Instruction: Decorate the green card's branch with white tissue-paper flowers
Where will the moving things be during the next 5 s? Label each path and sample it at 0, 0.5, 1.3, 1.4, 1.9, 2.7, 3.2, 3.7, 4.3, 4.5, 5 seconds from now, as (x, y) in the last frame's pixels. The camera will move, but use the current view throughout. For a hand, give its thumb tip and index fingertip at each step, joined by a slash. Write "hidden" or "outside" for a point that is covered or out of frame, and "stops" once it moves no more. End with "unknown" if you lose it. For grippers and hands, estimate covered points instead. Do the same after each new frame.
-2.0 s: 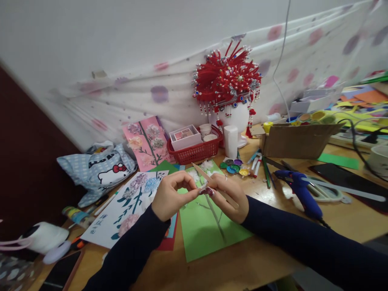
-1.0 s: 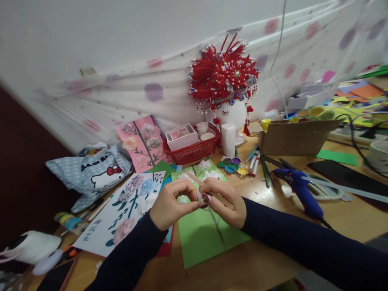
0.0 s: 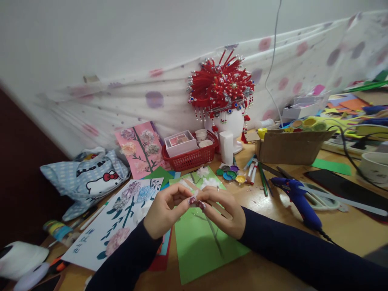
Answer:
wooden craft stick: (193, 188) (195, 186) (201, 183) (199, 185) (197, 188) (199, 199) (185, 212) (186, 208) (195, 220) (194, 218) (191, 218)
white tissue-paper square: (194, 199) (195, 196) (194, 193) (193, 193) (194, 197) (195, 214) (183, 225) (185, 219) (182, 210) (179, 213) (176, 215)
white tissue-paper square: hidden hidden (180, 192) (179, 192) (179, 200) (163, 226) (143, 271) stops
left hand: (193, 200)/(192, 199) (191, 196)/(192, 197) (182, 187)/(184, 187) (182, 188)/(184, 187) (184, 191)/(188, 192) (176, 214)/(175, 214) (173, 242)/(177, 234) (178, 223)/(178, 224) (176, 218)/(177, 221) (173, 218)/(175, 215) (178, 230)/(176, 215)
right hand: (201, 204)/(195, 206) (201, 202)/(196, 204) (204, 195)/(203, 201) (202, 196)/(202, 201) (198, 197)/(202, 206) (198, 210)/(204, 215) (185, 227)/(187, 227) (185, 219)/(185, 220) (190, 213)/(190, 222) (188, 214)/(190, 221) (184, 213)/(188, 221)

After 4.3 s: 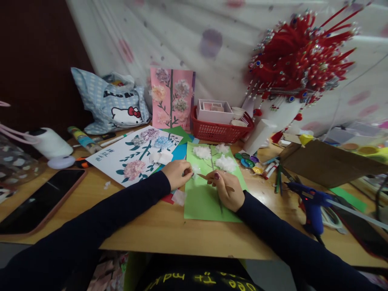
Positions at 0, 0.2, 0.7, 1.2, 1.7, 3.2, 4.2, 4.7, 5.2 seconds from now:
white tissue-paper square: (179, 197) (179, 197) (179, 197) (179, 197) (183, 197) (199, 171) stops
left hand: (191, 174)/(190, 176) (188, 173)/(190, 171) (189, 183)/(189, 171) (189, 182)/(188, 171) (178, 194)/(177, 188) (193, 178)/(188, 178) (190, 173)/(189, 163) (189, 180)/(189, 167) (181, 154)/(184, 153)
right hand: (216, 175)/(207, 181) (212, 174)/(206, 181) (206, 172)/(203, 180) (219, 169)/(208, 177) (228, 173)/(213, 182) (215, 168)/(206, 177) (213, 171)/(207, 179) (208, 170)/(205, 180) (225, 168)/(213, 179)

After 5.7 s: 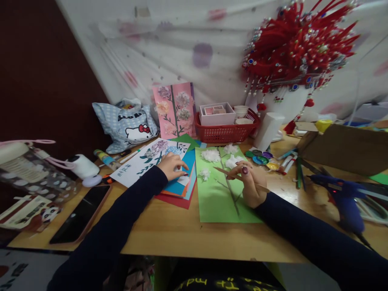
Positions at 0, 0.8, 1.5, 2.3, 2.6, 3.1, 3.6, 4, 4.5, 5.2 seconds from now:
wooden craft stick: (238, 178) (236, 173) (234, 181) (240, 185) (234, 187) (224, 187) (228, 187) (227, 187) (231, 185) (239, 183)
white tissue-paper square: (184, 180) (184, 181) (212, 185) (215, 181) (214, 187) (214, 196) (214, 192) (214, 192) (211, 188) (205, 182)
left hand: (186, 175)/(187, 171) (189, 177)/(187, 176) (215, 178)/(206, 174) (218, 183)/(207, 182) (221, 194)/(208, 187) (219, 203)/(208, 197) (216, 192)/(213, 192) (213, 192)/(213, 193) (206, 186)/(205, 188) (199, 180)/(198, 181)
right hand: (241, 169)/(228, 176) (232, 172)/(223, 172) (219, 186)/(228, 188) (224, 189)/(231, 194) (221, 192)/(220, 193) (219, 197)/(217, 200) (223, 194)/(218, 195) (220, 195)/(218, 196) (224, 190)/(221, 192) (229, 182)/(228, 188)

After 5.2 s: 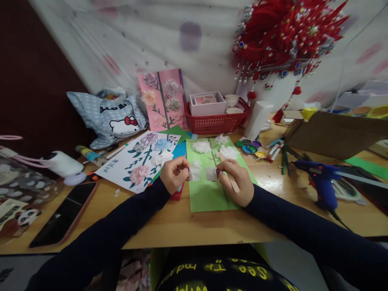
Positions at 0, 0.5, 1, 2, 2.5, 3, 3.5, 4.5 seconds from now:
wooden craft stick: (228, 172) (224, 179) (221, 178) (212, 174) (215, 169) (215, 172) (221, 170) (216, 172)
white tissue-paper square: (211, 174) (185, 212) (185, 212) (185, 212) (185, 212) (185, 212) (185, 212) (201, 173)
left hand: (189, 171)/(188, 173) (187, 164)/(186, 166) (193, 171)/(195, 173) (195, 179)/(193, 160) (195, 179)/(194, 161) (192, 186)/(185, 184) (189, 202)/(187, 197) (203, 173)/(197, 165)
right hand: (219, 172)/(218, 177) (221, 186)/(208, 184) (222, 169)/(213, 179) (209, 168)/(210, 178) (213, 160)/(211, 171) (215, 161)/(212, 174) (223, 160)/(216, 173) (206, 179)/(203, 180)

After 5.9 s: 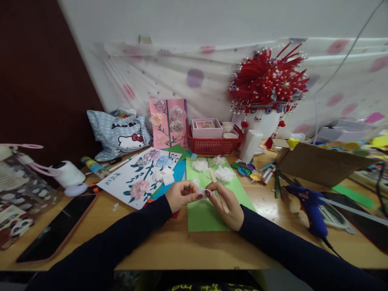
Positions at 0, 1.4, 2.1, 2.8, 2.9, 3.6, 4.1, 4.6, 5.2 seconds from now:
wooden craft stick: (216, 187) (209, 193) (221, 191) (216, 193) (216, 192) (214, 189) (212, 192) (209, 192) (203, 196)
white tissue-paper square: (204, 193) (201, 202) (205, 190) (211, 229) stops
white tissue-paper square: hidden hidden (191, 187) (201, 192) (199, 190) (197, 183) stops
left hand: (204, 196)/(195, 195) (205, 199)/(200, 206) (188, 183)/(183, 189) (201, 189)/(196, 190) (197, 187)/(193, 190) (193, 189)/(193, 190) (193, 183)/(193, 184) (196, 203)/(192, 175) (195, 202)/(193, 175)
right hand: (209, 192)/(209, 196) (208, 203)/(205, 207) (212, 192)/(211, 198) (208, 196)/(207, 201) (210, 192)/(204, 196) (214, 180)/(208, 190) (211, 185)/(206, 194) (207, 186)/(207, 196) (198, 190)/(200, 198)

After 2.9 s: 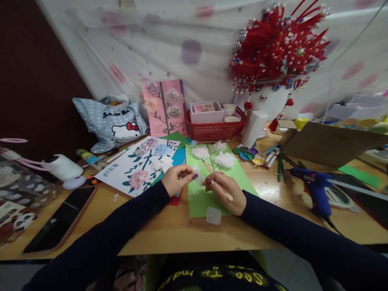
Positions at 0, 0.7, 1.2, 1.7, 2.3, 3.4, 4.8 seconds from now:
wooden craft stick: (217, 179) (215, 175) (213, 179) (209, 179) (204, 184) (204, 178) (217, 170)
white tissue-paper square: (213, 216) (213, 216) (213, 216) (213, 216) (213, 216) (213, 216) (208, 191)
white tissue-paper square: (199, 178) (197, 170) (197, 170) (196, 170) (194, 170) (192, 172) (196, 168)
left hand: (197, 175)/(193, 178) (194, 177)/(194, 178) (193, 171)/(194, 172) (196, 190)/(192, 163) (196, 189)/(193, 162) (197, 190)/(192, 162) (208, 189)/(200, 189)
right hand: (210, 179)/(204, 184) (215, 167)/(208, 178) (212, 172)/(206, 181) (208, 173)/(208, 183) (198, 177)/(201, 186) (201, 174)/(204, 182) (217, 170)/(208, 168)

